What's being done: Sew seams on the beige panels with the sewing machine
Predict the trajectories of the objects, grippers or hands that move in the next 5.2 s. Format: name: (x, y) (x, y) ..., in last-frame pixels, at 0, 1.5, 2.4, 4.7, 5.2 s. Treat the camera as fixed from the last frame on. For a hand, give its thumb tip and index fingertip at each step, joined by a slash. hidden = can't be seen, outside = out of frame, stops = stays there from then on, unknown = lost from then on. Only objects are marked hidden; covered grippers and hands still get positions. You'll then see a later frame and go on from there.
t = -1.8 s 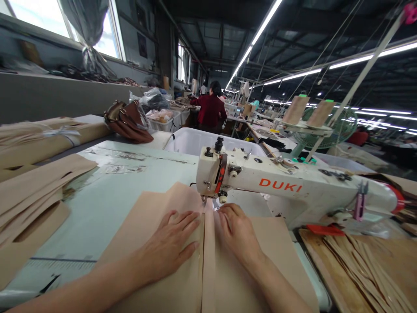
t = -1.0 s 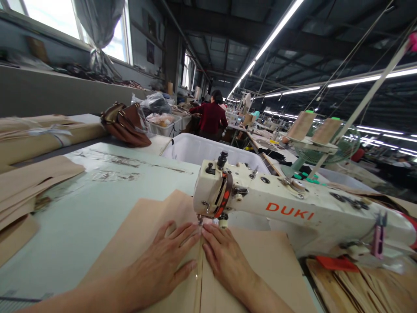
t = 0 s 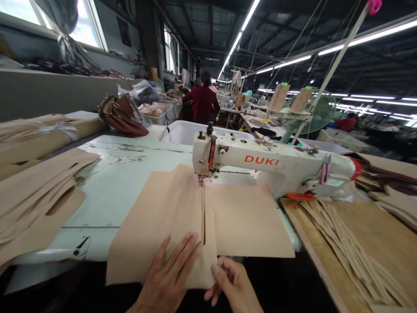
beige panel with zipper: (202, 224) (197, 218) (201, 222) (199, 200) (198, 196)
left hand: (181, 271)/(203, 250) (173, 249)/(192, 236) (172, 268)/(200, 254) unknown
right hand: (216, 265)/(204, 280) (205, 257)/(197, 253) (214, 255)/(207, 269) (208, 202)/(196, 195) (207, 188)/(206, 186)

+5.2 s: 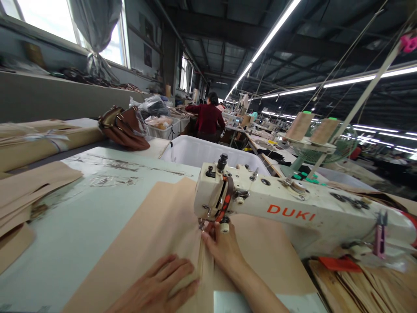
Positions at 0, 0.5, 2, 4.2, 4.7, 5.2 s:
beige panel with zipper: (197, 252) (196, 251) (191, 221) (237, 262) (231, 287) (231, 265)
red sewing machine handwheel: (414, 230) (414, 230) hidden hidden outside outside
left hand: outside/(201, 289) outside/(205, 290) (194, 269)/(208, 237) (205, 282)/(216, 246) (187, 276)/(202, 280) (195, 252)/(208, 249)
right hand: (209, 233)/(208, 230) (209, 223)/(208, 221) (219, 233)/(212, 235) unknown

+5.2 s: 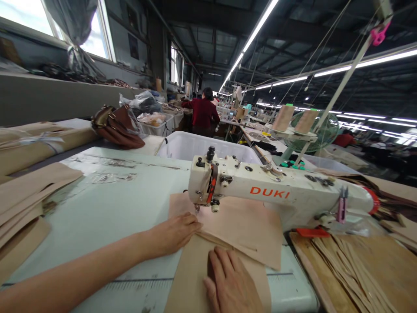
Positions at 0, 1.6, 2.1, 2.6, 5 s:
beige panel with zipper: (223, 239) (227, 215) (228, 219) (227, 219) (225, 209)
left hand: (192, 232)/(203, 229) (190, 215)/(196, 213) (188, 215)/(194, 214) (182, 237)/(192, 225) (187, 243)/(199, 223)

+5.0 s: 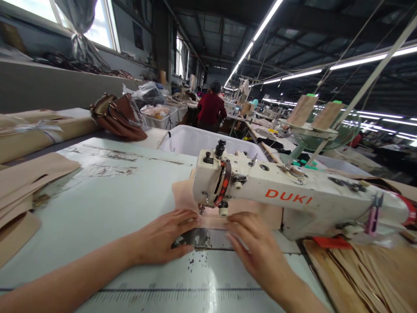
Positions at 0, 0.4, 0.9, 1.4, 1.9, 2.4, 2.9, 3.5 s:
beige panel with zipper: (233, 212) (229, 210) (231, 209) (231, 209) (233, 209) (230, 283) (238, 293) (242, 284)
right hand: (221, 231)/(214, 223) (211, 223)/(204, 216) (210, 217)/(204, 211) (210, 218)/(204, 212) (219, 215)/(215, 210) outside (211, 308)/(211, 287) outside

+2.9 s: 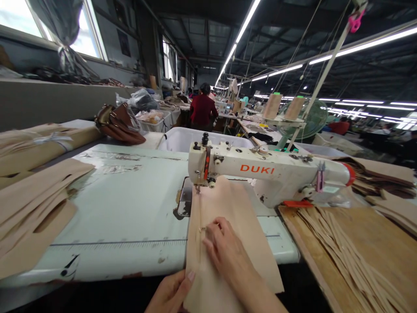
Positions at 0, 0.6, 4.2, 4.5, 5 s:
beige panel with zipper: (225, 235) (226, 226) (221, 206) (220, 211) (219, 210)
left hand: (196, 271)/(206, 282) (188, 260)/(202, 270) (188, 221)/(199, 202) (186, 227)/(203, 219) (189, 227)/(203, 215)
right hand: (207, 245)/(206, 233) (213, 262)/(201, 262) unknown

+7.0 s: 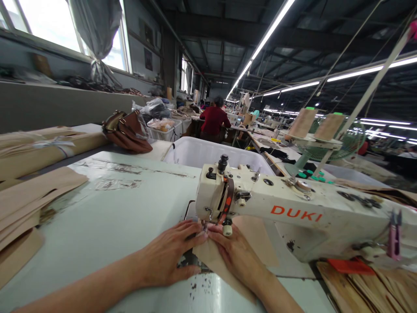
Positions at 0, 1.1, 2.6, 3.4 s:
beige panel with zipper: (233, 245) (221, 265) (237, 262) (235, 261)
right hand: (218, 243)/(205, 234) (221, 230)/(224, 229) (207, 255)/(205, 234) (210, 248)/(206, 230)

